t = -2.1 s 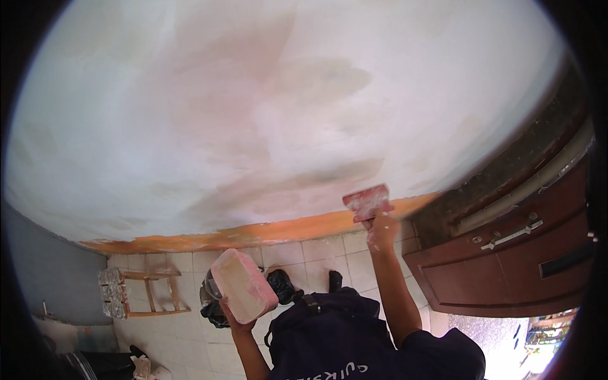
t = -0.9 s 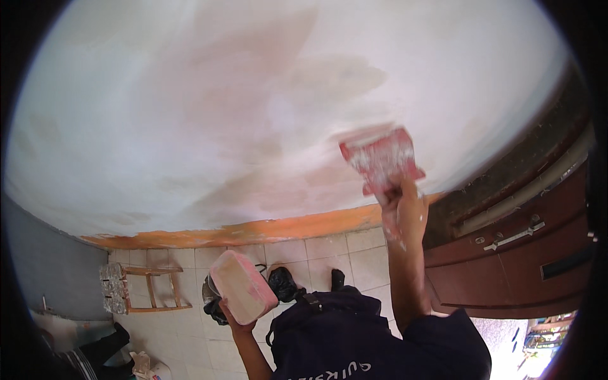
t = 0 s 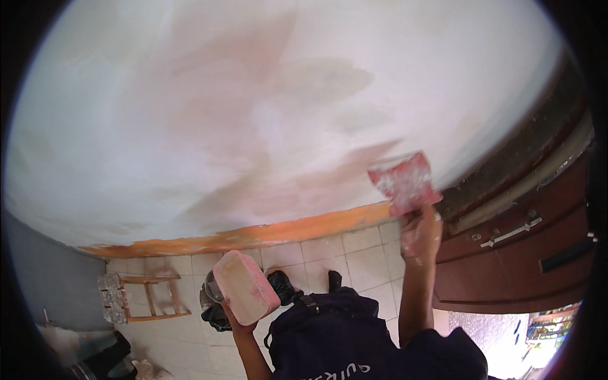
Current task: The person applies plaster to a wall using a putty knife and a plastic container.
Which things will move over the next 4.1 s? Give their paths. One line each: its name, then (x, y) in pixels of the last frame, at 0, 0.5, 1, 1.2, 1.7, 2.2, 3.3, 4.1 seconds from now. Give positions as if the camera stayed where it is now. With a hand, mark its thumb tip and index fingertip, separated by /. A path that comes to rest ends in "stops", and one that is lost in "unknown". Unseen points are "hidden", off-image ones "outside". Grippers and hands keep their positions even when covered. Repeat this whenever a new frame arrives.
red putty knife: (405, 182) (387, 150) (362, 231) (356, 236) (355, 208) (364, 226) (373, 220) (372, 253)
pink plastic plaster container: (245, 288) (248, 288) (250, 289) (254, 290) (258, 292) (264, 293) (271, 284) (331, 252)
left hand: (225, 299)/(239, 285) (228, 299)/(242, 284) (229, 301)/(243, 286) (231, 302)/(245, 289) (235, 303)/(248, 290) (243, 302)/(256, 289) (250, 293)/(262, 281) (321, 259)/(330, 250)
right hand: (415, 197)/(411, 192) (401, 157)/(398, 155) (370, 235)/(366, 229) (362, 235)/(357, 230) (357, 206)/(352, 205) (365, 223)/(364, 222) (379, 230)/(375, 223) (382, 257)/(383, 246)

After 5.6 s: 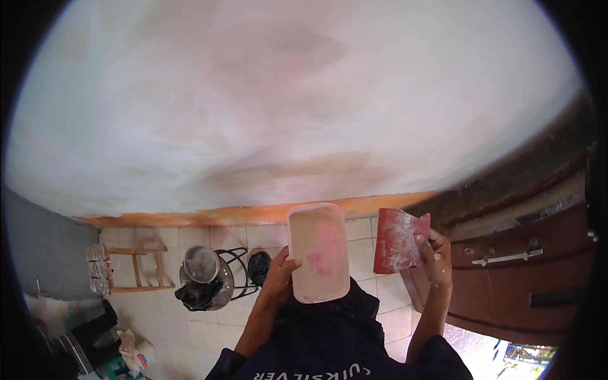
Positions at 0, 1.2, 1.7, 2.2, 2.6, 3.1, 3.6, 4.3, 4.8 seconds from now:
red putty knife: (400, 241) (363, 255) (364, 238) (360, 264) (350, 265) (347, 265) (365, 247) (392, 240) (390, 224)
pink plastic plaster container: (318, 253) (324, 237) (336, 246) (335, 243) (331, 242) (327, 240) (321, 242) stops
left hand: (299, 261)/(306, 248) (317, 250)/(307, 233) (330, 255)/(317, 237) (327, 252)/(315, 235) (327, 252)/(314, 235) (322, 250)/(312, 234) (308, 248)/(313, 236) (300, 245)/(317, 239) (297, 244)/(319, 238)
right hand: (415, 239)/(412, 232) (375, 239)/(365, 227) (366, 244)/(366, 224) (372, 255)/(360, 240) (363, 253)/(353, 240) (358, 247)/(351, 238) (383, 235)/(382, 225) (404, 219)/(402, 212) (411, 210)/(411, 196)

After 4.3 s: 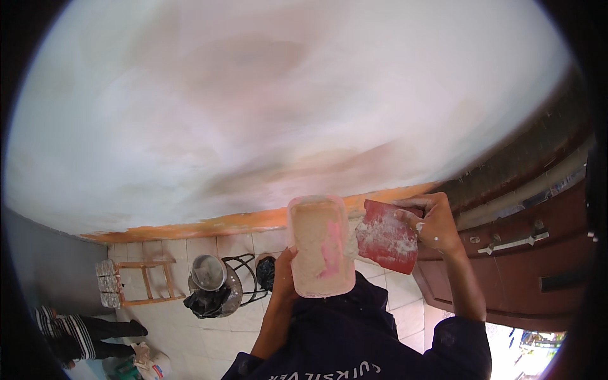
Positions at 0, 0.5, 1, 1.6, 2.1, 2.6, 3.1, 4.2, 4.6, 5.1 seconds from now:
red putty knife: (388, 236) (384, 219) (366, 222) (357, 234) (377, 213) (397, 125) (417, 171) (415, 85) (405, 150) (416, 167)
pink plastic plaster container: (321, 246) (321, 243) (318, 239) (325, 241) (342, 234) (346, 233) (341, 244) (322, 249) stops
left hand: (298, 247)/(315, 239) (294, 246)/(317, 238) (295, 242)/(314, 234) (310, 243)/(325, 239) (325, 233)/(342, 230) (325, 236)/(340, 232) (320, 246)/(334, 239) (303, 255)/(318, 249) stops
right hand: (398, 213)/(396, 206) (404, 203)/(403, 189) (382, 235)/(385, 213) (366, 252)/(366, 238) (391, 224)/(385, 221) (413, 121)/(407, 129) (424, 178)/(418, 179) (442, 81)/(433, 84) (411, 148)/(406, 153) (425, 175)/(422, 172)

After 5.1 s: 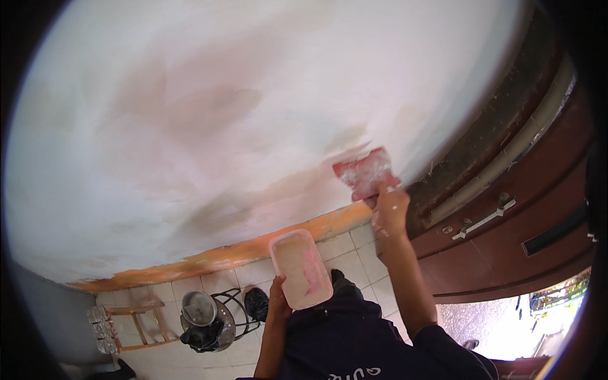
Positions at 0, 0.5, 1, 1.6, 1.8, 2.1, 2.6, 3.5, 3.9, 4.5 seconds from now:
red putty knife: (367, 174) (357, 141) (345, 124) (346, 143) (365, 88) (355, 187) (342, 127) (379, 135) (347, 166) (358, 185)
right hand: (376, 179)/(373, 177) (372, 151)/(368, 153) (366, 113)/(359, 119) (367, 135)/(361, 138) (393, 87)/(381, 91) (367, 182)/(363, 183) (364, 109)/(358, 112) (402, 140)/(393, 142) (358, 165)/(352, 166) (367, 186)/(365, 185)

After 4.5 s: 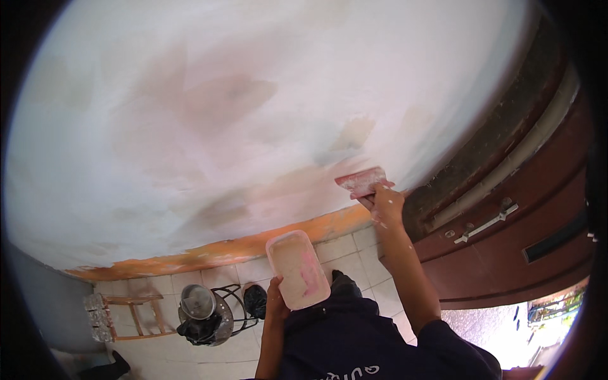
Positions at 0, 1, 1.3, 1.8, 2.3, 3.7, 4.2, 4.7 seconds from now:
red putty knife: (364, 182) (348, 138) (379, 105) (349, 118) (354, 212) (337, 251) (386, 228) (348, 230)
pink plastic plaster container: (297, 270) (297, 269) (300, 270) (295, 272) (298, 272) (300, 273) (297, 269) (311, 268)
left hand: (279, 276)/(293, 268) (279, 275)/(292, 269) (282, 276)/(295, 270) (277, 278)/(290, 271) (279, 277)/(292, 270) (274, 275)/(293, 268) (276, 275)/(282, 264) (295, 274)/(290, 261)
right hand: (372, 184)/(371, 183) (368, 126)/(362, 127) (405, 113)/(397, 114) (372, 103)/(363, 106) (381, 221)/(370, 215) (366, 269)/(352, 258) (401, 241)/(395, 222) (351, 216)/(347, 201)

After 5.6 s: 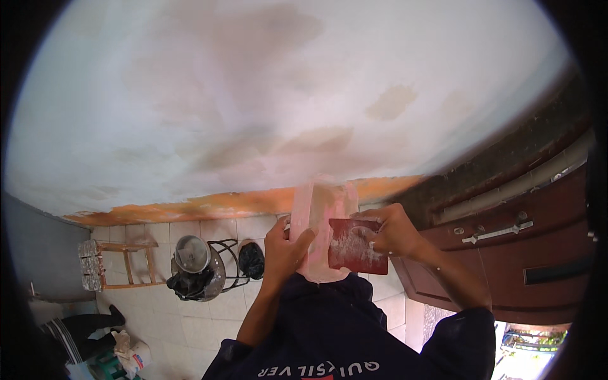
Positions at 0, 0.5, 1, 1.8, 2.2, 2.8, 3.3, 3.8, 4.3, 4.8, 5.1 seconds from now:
red putty knife: (357, 246) (354, 251) (363, 242) (382, 197) (377, 178) (381, 196) (371, 190) (379, 167) (377, 179) (366, 207) (389, 196)
pink plastic plaster container: (322, 231) (320, 227) (314, 227) (322, 221) (325, 226) (317, 234) (306, 238) (307, 233) (308, 230) (316, 229) (334, 222)
left hand: (311, 230)/(302, 220) (312, 228)/(300, 219) (294, 229)/(295, 224) (305, 227)/(312, 222) (312, 234)/(314, 226) (302, 243)/(305, 236) (289, 248)/(294, 239) (290, 240)/(294, 232) (292, 237)/(296, 228) (302, 235)/(308, 228) (318, 229)/(323, 219)
right hand: (362, 230)/(356, 218) (362, 231)/(358, 224) (381, 235)/(372, 230) (382, 206)/(381, 201) (379, 180)/(375, 177) (384, 195)/(378, 196) (375, 199)/(372, 197) (377, 166)/(373, 168) (372, 179)/(369, 180) (378, 222)/(372, 220) (404, 211)/(398, 205)

